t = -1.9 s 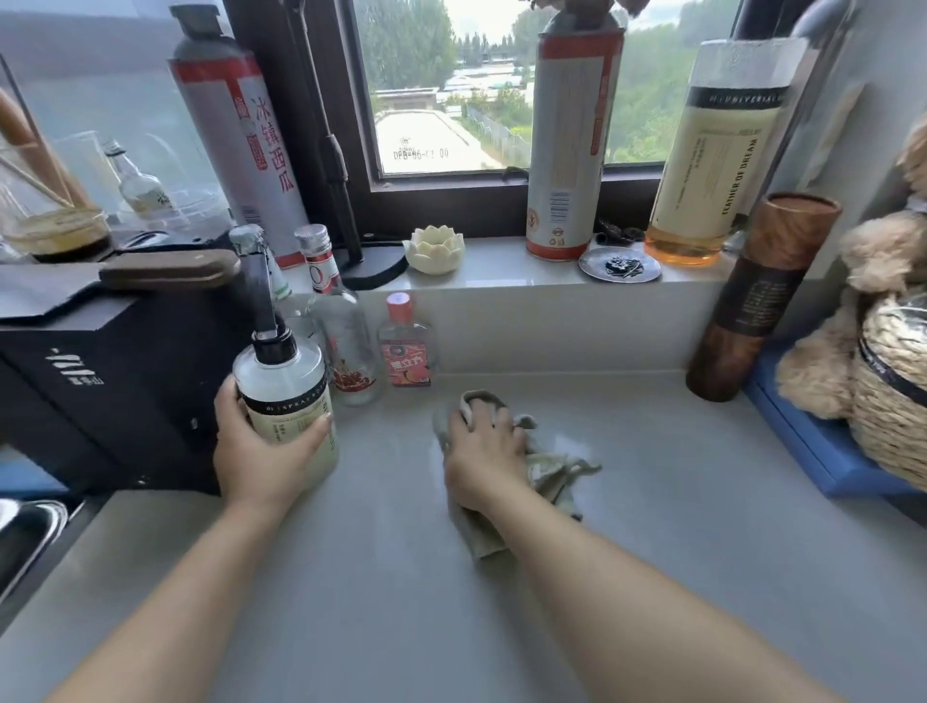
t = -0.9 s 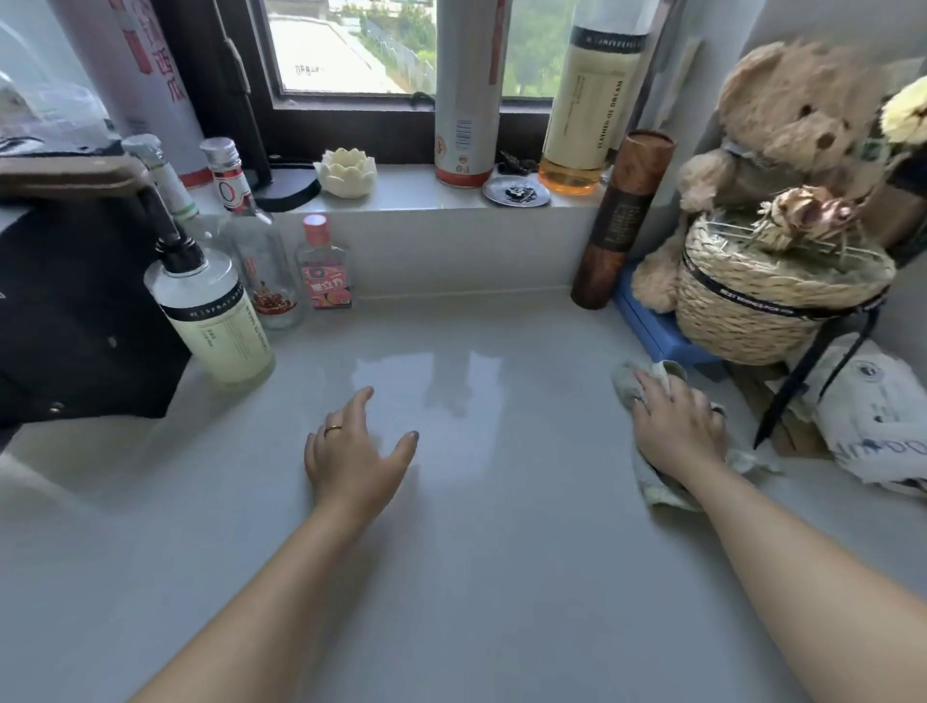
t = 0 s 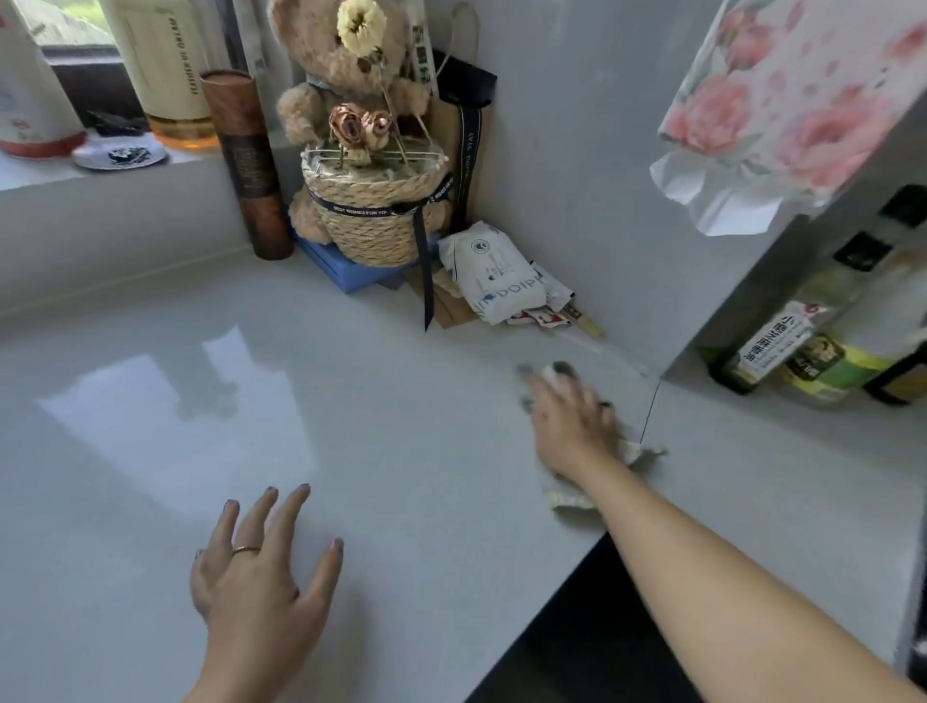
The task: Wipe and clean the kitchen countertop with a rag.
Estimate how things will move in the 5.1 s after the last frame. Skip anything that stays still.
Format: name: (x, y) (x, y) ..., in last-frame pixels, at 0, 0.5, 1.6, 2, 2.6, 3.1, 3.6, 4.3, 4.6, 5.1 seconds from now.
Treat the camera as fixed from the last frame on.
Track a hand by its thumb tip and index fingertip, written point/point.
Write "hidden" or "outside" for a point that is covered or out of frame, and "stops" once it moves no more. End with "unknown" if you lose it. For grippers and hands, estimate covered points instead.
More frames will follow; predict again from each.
grey-green rag: (577, 457) (551, 519) (432, 354) (540, 382) (416, 362) (210, 559) (428, 575) outside outside outside
left hand: (335, 544)/(308, 483) (271, 568)/(221, 506) (279, 513)/(228, 461) (290, 510)/(241, 469) (261, 519)/(208, 466) outside outside unknown
right hand: (537, 403)/(531, 368) (478, 518)/(459, 475) (391, 325)/(378, 302) (502, 355)/(486, 331) (376, 337)/(359, 313) (111, 628)/(50, 593) (371, 541)/(361, 486) outside/(40, 630) unknown

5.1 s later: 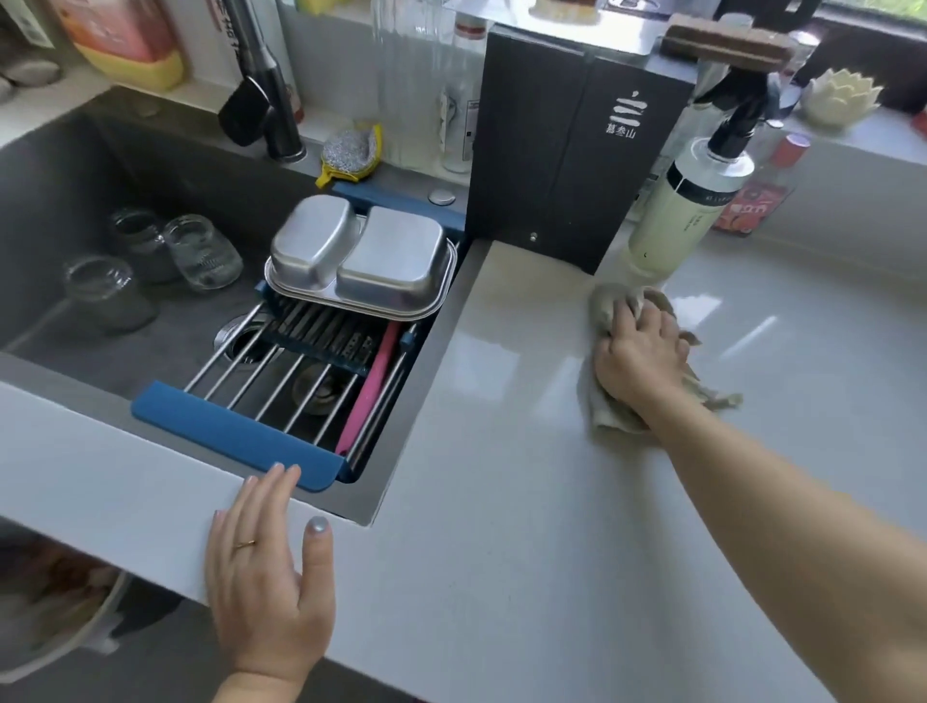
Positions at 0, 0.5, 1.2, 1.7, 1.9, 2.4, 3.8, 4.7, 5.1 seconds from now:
grey-green rag: (637, 374) (546, 339) (392, 597) (354, 551) (594, 634) outside outside (380, 594) outside
left hand: (321, 505)/(301, 471) (308, 504)/(294, 461) (213, 542)/(212, 482) (225, 546)/(205, 455) (535, 576)/(505, 470) outside (625, 618)/(591, 518) (369, 604)/(357, 494) (533, 637)/(499, 550)
right hand: (610, 336)/(621, 301) (516, 314)/(504, 277) (276, 636)/(261, 557) (240, 586)/(229, 523) (490, 667)/(473, 598) outside outside outside/(389, 615) outside

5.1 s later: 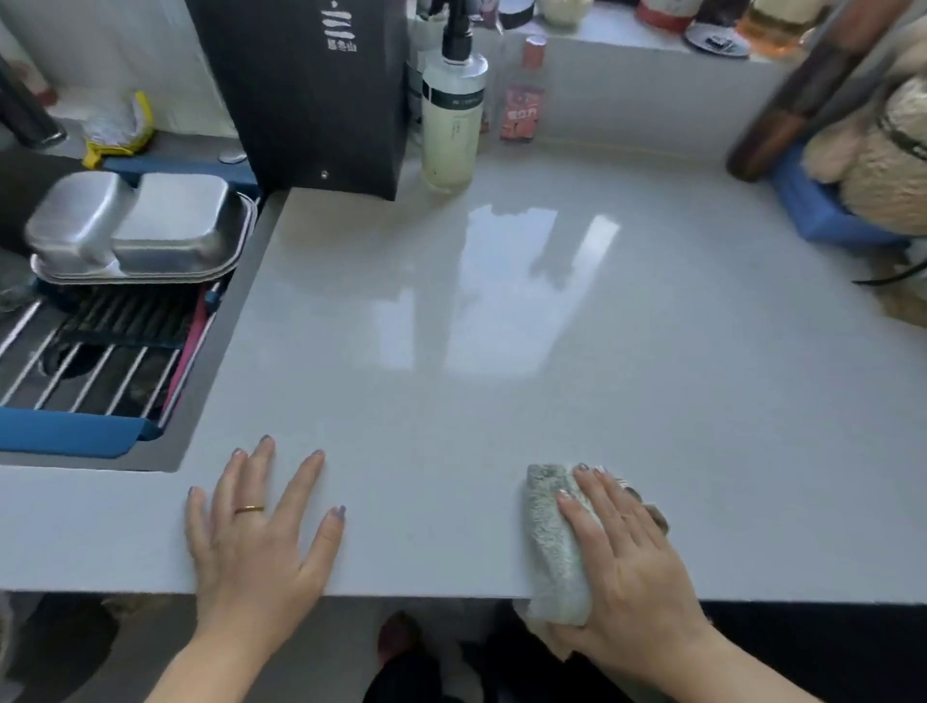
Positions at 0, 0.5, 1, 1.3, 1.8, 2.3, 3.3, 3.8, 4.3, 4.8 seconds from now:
grey-green rag: (568, 544) outside (746, 547) (453, 540) (375, 542) (826, 598) (635, 443) (697, 308) (517, 373) (344, 395)
right hand: (529, 612)/(566, 500) outside (700, 587)/(727, 500) (468, 663)/(472, 529) (347, 572)/(343, 444) (794, 603)/(821, 492) (605, 432)/(624, 343) (678, 263)/(713, 234) (494, 364)/(479, 298) (314, 401)/(282, 333)

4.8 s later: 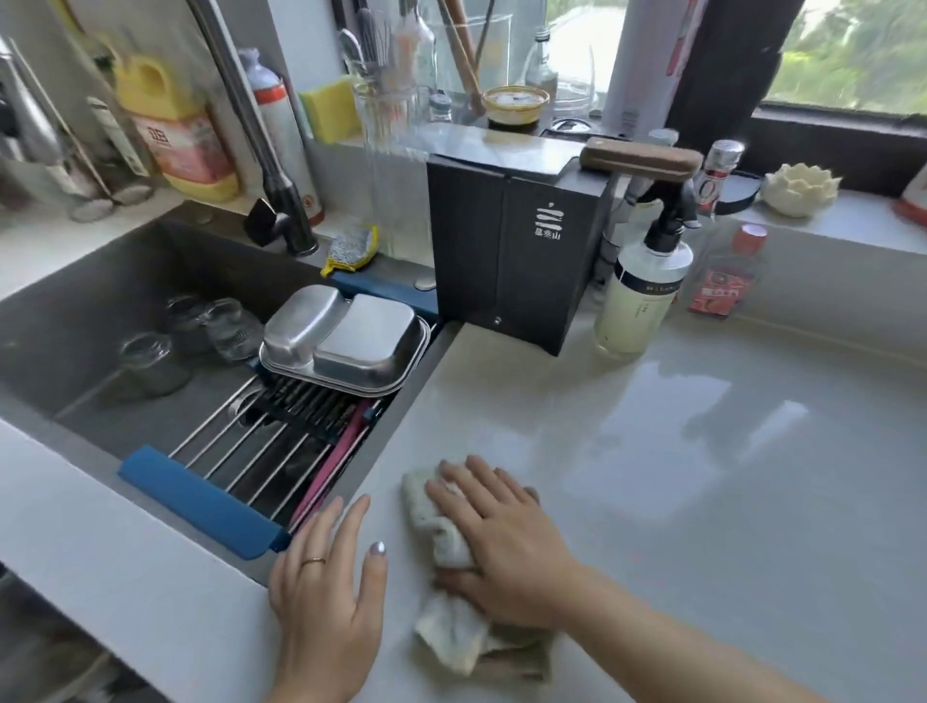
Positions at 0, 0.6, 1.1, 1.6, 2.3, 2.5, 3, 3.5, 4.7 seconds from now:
grey-green rag: (461, 573) (410, 653) (906, 688) (815, 457) outside outside outside outside outside
spray bottle with black trigger: (640, 297) (640, 297) (640, 297) (643, 290) (866, 272) outside outside outside outside
left hand: (381, 548)/(369, 498) (357, 532)/(348, 474) (690, 447)/(636, 384) (664, 342)/(590, 291) (908, 300)/(832, 247) outside/(913, 169) outside outside outside
right hand: (430, 570)/(423, 479) outside/(413, 585) outside/(769, 635) (753, 453)/(770, 410) (863, 463)/(886, 426) (839, 498)/(868, 459) (882, 464)/(861, 449) (873, 462)/(878, 444) outside

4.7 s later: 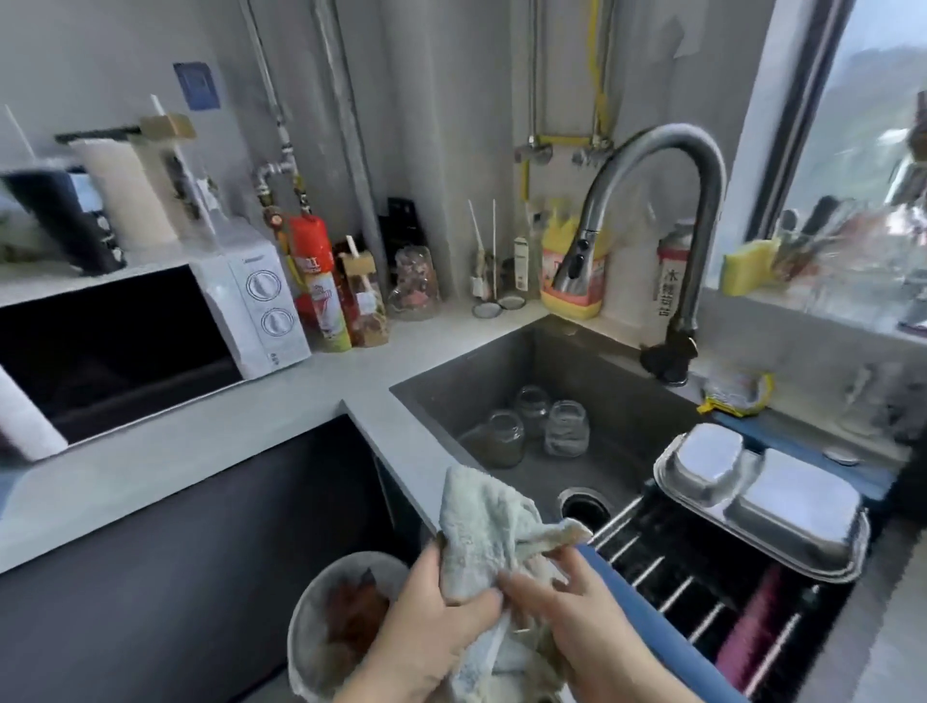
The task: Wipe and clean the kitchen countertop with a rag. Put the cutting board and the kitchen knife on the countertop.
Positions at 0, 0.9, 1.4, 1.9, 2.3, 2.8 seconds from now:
grey-green rag: (495, 565) (430, 323) (408, 322) hidden hidden hidden
left hand: (510, 597)/(487, 537) (420, 363)/(428, 363) (431, 410)/(435, 398) unknown
right hand: (491, 589)/(504, 554) (432, 345)/(439, 346) (470, 436)/(467, 424) unknown

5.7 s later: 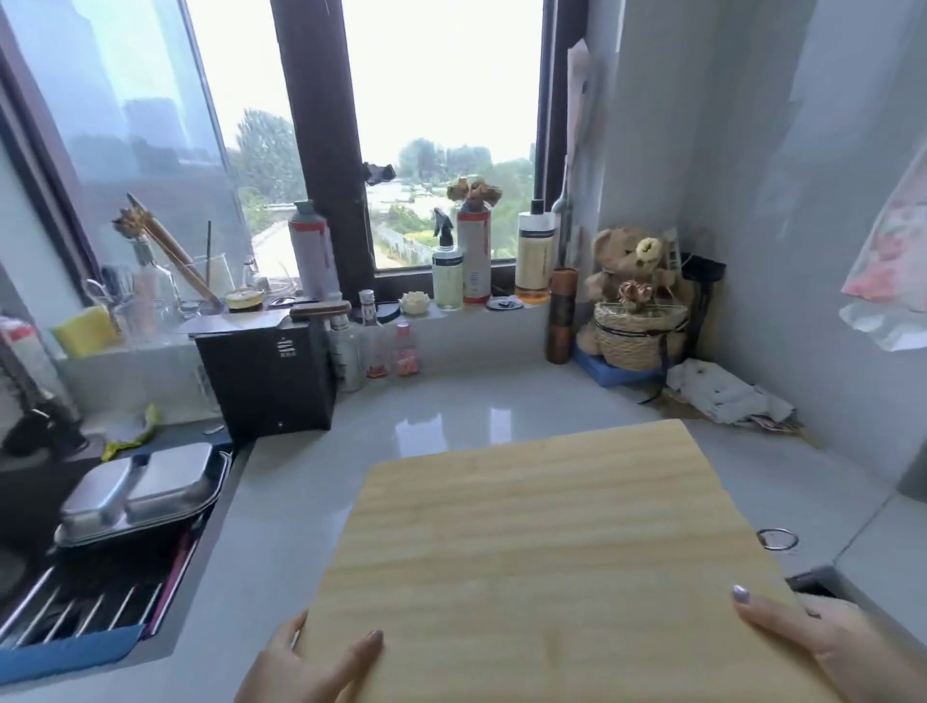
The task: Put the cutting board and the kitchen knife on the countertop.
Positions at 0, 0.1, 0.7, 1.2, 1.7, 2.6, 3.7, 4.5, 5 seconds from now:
wooden cutting board: hidden hidden (468, 523) (465, 517) (466, 516) (467, 480) stops
cleaver with wooden handle: (264, 317) (264, 317) (264, 317) (264, 317) (264, 317) (264, 317) (383, 317) (647, 464) (634, 460)

